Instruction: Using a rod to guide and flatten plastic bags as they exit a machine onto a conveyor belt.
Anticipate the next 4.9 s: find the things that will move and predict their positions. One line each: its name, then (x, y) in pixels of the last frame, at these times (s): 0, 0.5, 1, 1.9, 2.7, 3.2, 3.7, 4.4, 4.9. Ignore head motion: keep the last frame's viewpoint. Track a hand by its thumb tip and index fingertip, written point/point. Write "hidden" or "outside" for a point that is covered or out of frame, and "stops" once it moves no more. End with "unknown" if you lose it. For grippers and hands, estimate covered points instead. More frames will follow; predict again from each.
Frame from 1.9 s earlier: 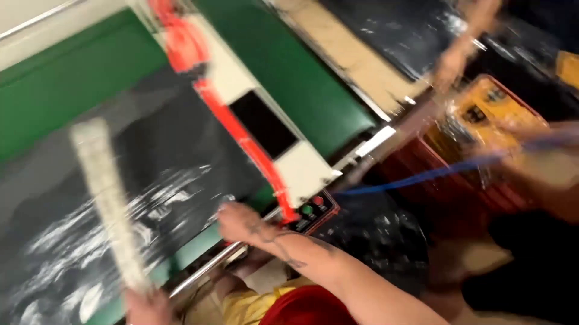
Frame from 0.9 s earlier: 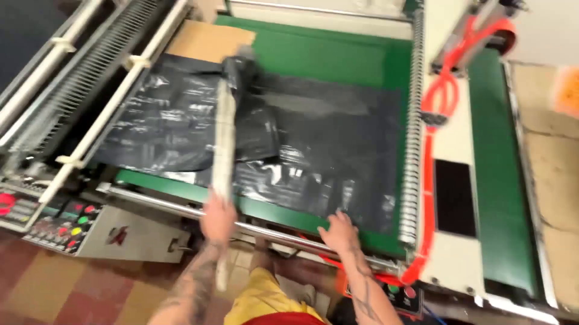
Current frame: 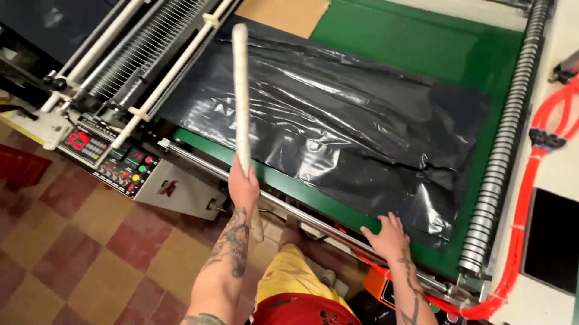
long white rod: (242, 131) (206, 134) (344, 193) (359, 132) (368, 176) (327, 160) (208, 129) (349, 180) (363, 188)
left hand: (253, 168)/(237, 155) (226, 158)/(206, 152) (338, 215)/(335, 193) (325, 176)/(324, 154) (341, 219)/(342, 213) (304, 200)/(303, 180) (224, 160)/(206, 154) (332, 219)/(328, 201) (331, 221)/(332, 199)

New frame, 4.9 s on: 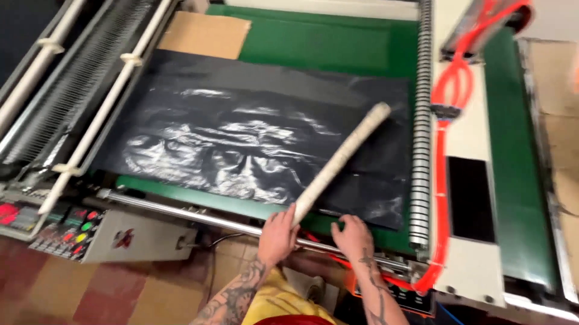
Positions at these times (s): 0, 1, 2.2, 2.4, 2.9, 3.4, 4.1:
long white rod: (318, 185) (201, 172) (162, 166) (149, 175) (297, 192) (301, 187) (144, 173)
left hand: (296, 225)/(292, 203) (212, 202)/(197, 190) (188, 203)/(168, 196) (176, 197)/(157, 194) (294, 227)/(286, 207) (278, 228)/(274, 207) (169, 195)/(150, 193)

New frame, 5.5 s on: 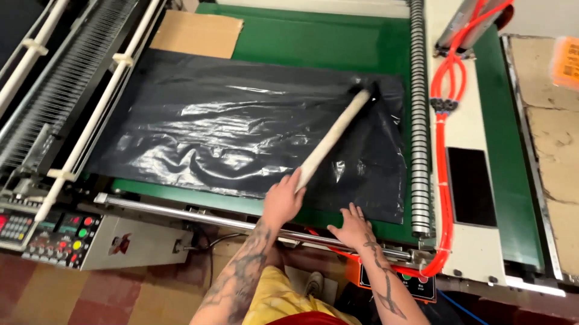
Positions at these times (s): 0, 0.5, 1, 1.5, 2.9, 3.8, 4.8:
long white rod: (315, 161) (157, 176) (352, 189) (242, 170) (176, 166) (194, 170) (291, 201)
left hand: (304, 191)/(299, 169) (192, 206)/(171, 200) (332, 230)/(327, 207) (241, 211)/(230, 196) (195, 198)/(175, 191) (197, 197)/(184, 187) (295, 219)/(285, 201)
right hand: (328, 226)/(342, 212) (326, 225)/(340, 212) (333, 225)/(343, 212) (334, 219)/(343, 210) (330, 254)/(338, 233) (324, 249)/(341, 253) (323, 248)/(339, 249)

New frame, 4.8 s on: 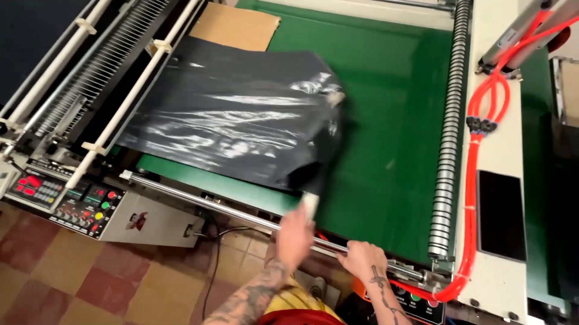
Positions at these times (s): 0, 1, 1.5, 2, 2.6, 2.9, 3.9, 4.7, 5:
long white rod: (309, 203) (230, 162) (227, 161) (178, 159) (318, 191) (355, 201) (179, 166) (366, 209) (293, 169)
left hand: (311, 222)/(303, 203) (241, 198)/(224, 184) (235, 196)/(220, 183) (201, 186)/(181, 182) (312, 224)/(305, 204) (330, 233)/(329, 211) (198, 184)/(179, 180) (346, 240)/(346, 219) (280, 214)/(272, 197)

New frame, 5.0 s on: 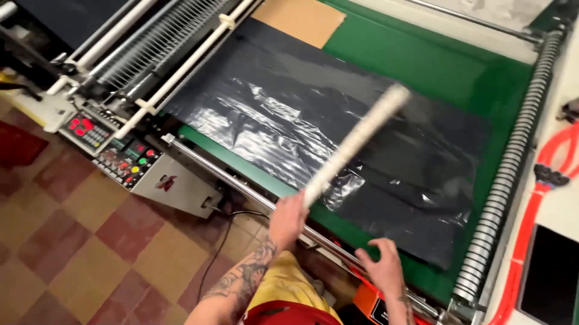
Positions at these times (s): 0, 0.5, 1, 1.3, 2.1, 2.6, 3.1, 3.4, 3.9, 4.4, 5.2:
long white rod: (330, 170) (220, 132) (335, 182) (393, 224) (221, 132) (287, 157) (377, 220) (281, 149) (221, 137) (315, 186) (286, 156)
left hand: (306, 210)/(303, 191) (235, 163)/(218, 155) (321, 219)/(316, 199) (367, 252)/(369, 228) (234, 165)/(219, 156) (280, 192)/(272, 177) (347, 241)/(353, 221) (272, 189)/(264, 171) (234, 161)/(215, 151) (309, 213)/(303, 194) (273, 191)/(267, 175)
right hand: (358, 250)/(368, 245) (357, 238)/(376, 235) (359, 240)/(373, 236) (363, 249)/(376, 241) (359, 243)/(381, 237) (360, 243)/(379, 237) (367, 241)/(378, 243) (366, 237)/(383, 239) (364, 240)/(386, 238) (359, 239)/(377, 234) (360, 247)/(378, 242)

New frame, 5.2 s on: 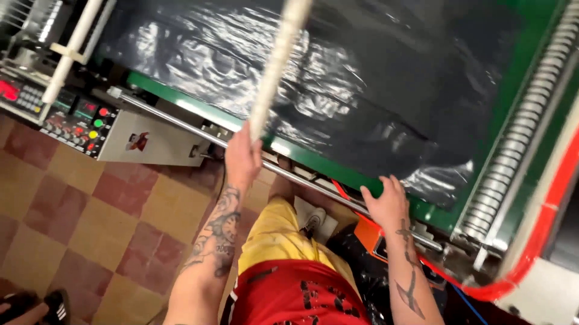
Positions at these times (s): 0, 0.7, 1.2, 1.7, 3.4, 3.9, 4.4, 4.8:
long white rod: (266, 95) (193, 69) (385, 158) (298, 107) (323, 126) (315, 134) (307, 141) (348, 157)
left hand: (258, 141)/(247, 122) (202, 112)/(184, 97) (372, 198)/(375, 170) (265, 152)/(270, 137) (312, 175)/(322, 144) unknown
right hand: (362, 189)/(381, 179) (372, 190)/(380, 190) (379, 202)/(377, 213) (358, 189)/(374, 180) (356, 187)/(373, 176) (356, 190)/(373, 182) (359, 187)/(375, 178) (355, 182)/(372, 179)

